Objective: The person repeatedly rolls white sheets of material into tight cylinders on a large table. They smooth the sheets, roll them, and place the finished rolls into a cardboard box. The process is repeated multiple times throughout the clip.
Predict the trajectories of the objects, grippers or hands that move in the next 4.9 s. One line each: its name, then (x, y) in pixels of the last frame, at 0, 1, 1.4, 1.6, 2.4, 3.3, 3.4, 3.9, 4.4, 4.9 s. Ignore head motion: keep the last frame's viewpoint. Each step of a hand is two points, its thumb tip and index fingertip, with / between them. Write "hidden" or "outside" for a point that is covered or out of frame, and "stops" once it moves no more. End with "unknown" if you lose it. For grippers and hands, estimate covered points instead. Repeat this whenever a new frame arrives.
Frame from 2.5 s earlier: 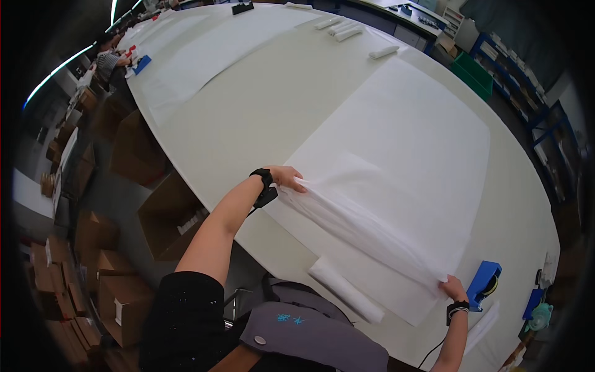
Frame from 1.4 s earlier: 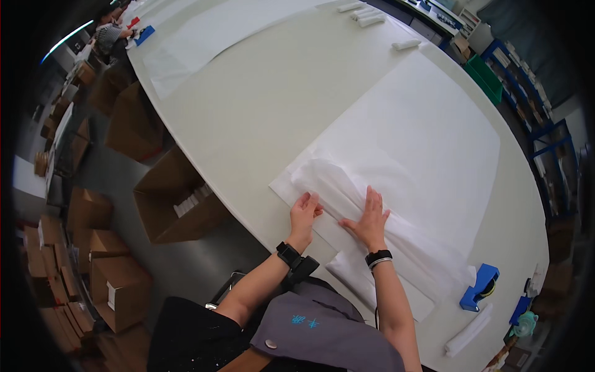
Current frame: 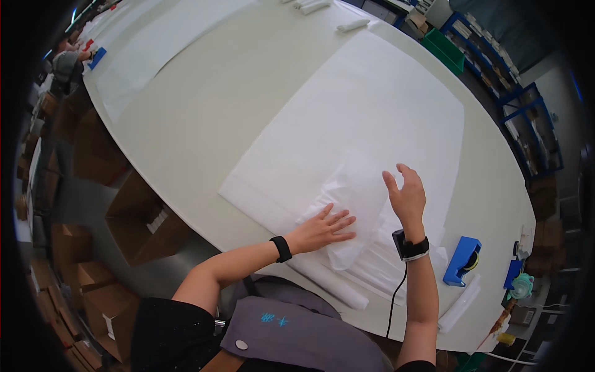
thin translucent white sheet: (367, 228) (374, 229) (368, 235) (374, 239) (363, 248) (368, 246) (371, 247) (374, 241) (359, 232) (352, 230)
left hand: (333, 234)/(356, 233) (345, 244)/(362, 240) (346, 270)/(364, 243) (350, 271)/(375, 232) (353, 281)/(367, 252) unknown
right hand: (388, 174)/(400, 168) (376, 219)/(394, 202) (370, 229)/(383, 210) (375, 229)/(382, 208) (377, 256)/(390, 241) (410, 281)/(409, 276) (409, 296)/(404, 295) (410, 257)/(422, 249) (369, 260)/(380, 235) (380, 246)/(391, 221)

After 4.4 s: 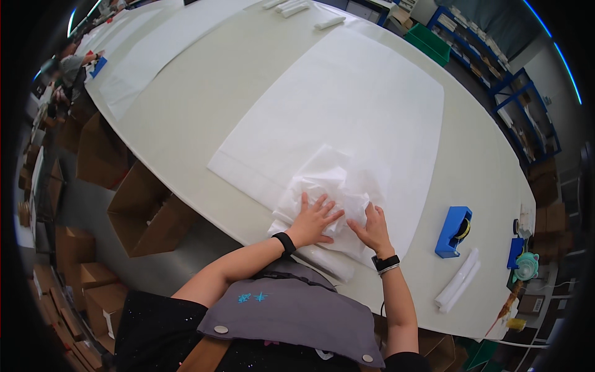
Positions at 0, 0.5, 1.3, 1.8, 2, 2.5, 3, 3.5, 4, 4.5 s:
thin translucent white sheet: (337, 197) (331, 197) (327, 196) (324, 198) (324, 196) (327, 196) (338, 202) (340, 200) (338, 194) (333, 197)
left hand: (330, 241)/(342, 211) (332, 238)/(343, 209) (330, 237)/(352, 204) (329, 239)/(356, 209) (329, 237)/(352, 212) (330, 236)/(353, 214) (329, 236)/(358, 207) (330, 234)/(352, 192) (335, 229)/(358, 202) (342, 229)/(349, 214)
right hand: (348, 223)/(358, 200) (360, 213)/(369, 187) (356, 192)/(357, 174) (354, 192)/(355, 181) (358, 185)/(361, 176) (364, 181)/(366, 171) (402, 185)/(403, 183) (369, 232)/(372, 224) (370, 236)/(371, 227) (354, 229)/(375, 201)

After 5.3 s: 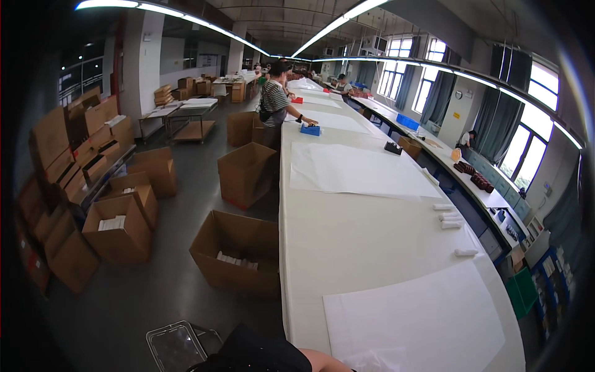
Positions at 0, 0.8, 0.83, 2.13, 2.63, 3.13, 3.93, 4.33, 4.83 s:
thin translucent white sheet: (377, 361) (373, 364) (379, 371) outside outside outside (377, 368) (377, 367) (378, 351)
left hand: outside outside outside (366, 358)/(371, 351) (362, 356)/(395, 340) (346, 360)/(359, 355) (336, 341)/(354, 345) (331, 337)/(340, 339) (331, 316)/(342, 317)

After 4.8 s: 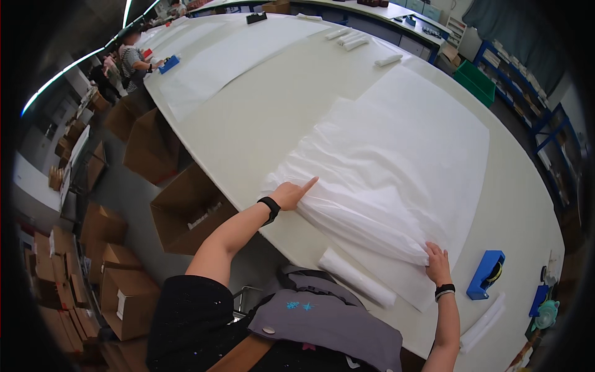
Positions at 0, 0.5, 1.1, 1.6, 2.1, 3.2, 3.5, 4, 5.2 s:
thin translucent white sheet: (363, 200) (381, 213) (377, 225) (380, 225) (382, 243) (367, 235) (368, 234) (367, 231) (361, 219)
left hand: (292, 199)/(302, 192) (308, 185)/(314, 183) (312, 185)/(320, 183) (317, 186)/(320, 186) (325, 221)/(320, 210) (335, 226)/(336, 213) (338, 238)/(344, 220) (338, 229)/(343, 213) (308, 202)/(303, 199)
right hand: (430, 260)/(426, 248) (429, 275)/(428, 266) (430, 290)/(433, 274) (436, 284)/(437, 273) (439, 293)/(446, 277) (360, 246)/(364, 227) (354, 236)/(355, 222) (356, 241)/(355, 223) (351, 234)/(352, 212)

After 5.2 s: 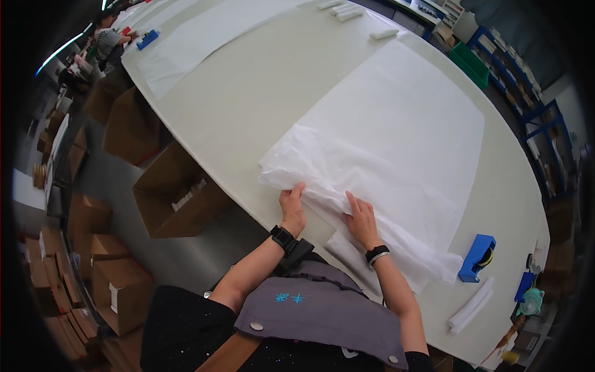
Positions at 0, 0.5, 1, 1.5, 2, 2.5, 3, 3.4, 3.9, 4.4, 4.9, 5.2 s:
thin translucent white sheet: (358, 200) (354, 199) (363, 206) (388, 226) (390, 225) (383, 229) (381, 225) (366, 211) (377, 206) (378, 224) (381, 228) (385, 225)
left hand: (302, 181)/(297, 178) (320, 171)/(315, 164) (329, 191)/(326, 179) (355, 221)/(375, 220) (355, 225)/(374, 224) (356, 233)/(372, 233) (354, 238)/(372, 237) (358, 236)/(373, 234) (366, 236)/(376, 233) (354, 239)/(372, 237) (351, 239)/(370, 237) (352, 229)/(370, 223)
right hand: (347, 215)/(348, 192) (350, 210)/(355, 190) (332, 214)/(329, 196) (394, 237)/(395, 228) (360, 169)/(371, 172) (393, 165)/(396, 176) (403, 148)/(401, 151) (382, 162)/(380, 155) (398, 152)/(390, 141) (385, 156)/(385, 155) (379, 161)/(380, 154) (388, 217)/(399, 188)

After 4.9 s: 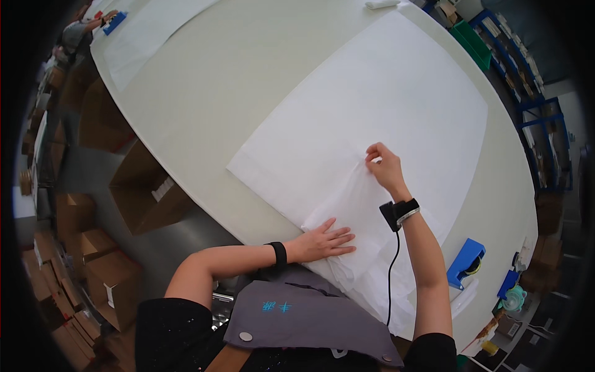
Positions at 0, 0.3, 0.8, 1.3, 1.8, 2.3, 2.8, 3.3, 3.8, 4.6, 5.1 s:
thin translucent white sheet: (367, 240) (372, 235) (382, 230) (378, 230) (383, 248) (388, 251) (384, 246) (380, 242) (373, 235) (367, 230) (361, 230)
left hand: (334, 248)/(355, 248) (336, 237)/(356, 232) (351, 257)/(376, 237) (356, 258)/(372, 243) (360, 274)/(373, 263) (358, 273)/(379, 259) (355, 272)/(377, 259) (355, 273)/(376, 257) (356, 276)/(378, 259) (348, 257)/(359, 248) (346, 190)/(344, 178)
right hand: (369, 163)/(372, 153) (376, 232)/(391, 198) (401, 267)/(403, 256) (397, 266)/(405, 256) (400, 280)/(411, 267) (403, 288)/(421, 270) (400, 305)/(397, 302) (388, 272)/(403, 260) (362, 261)/(372, 250) (340, 264)/(354, 242) (342, 269)/(350, 255)

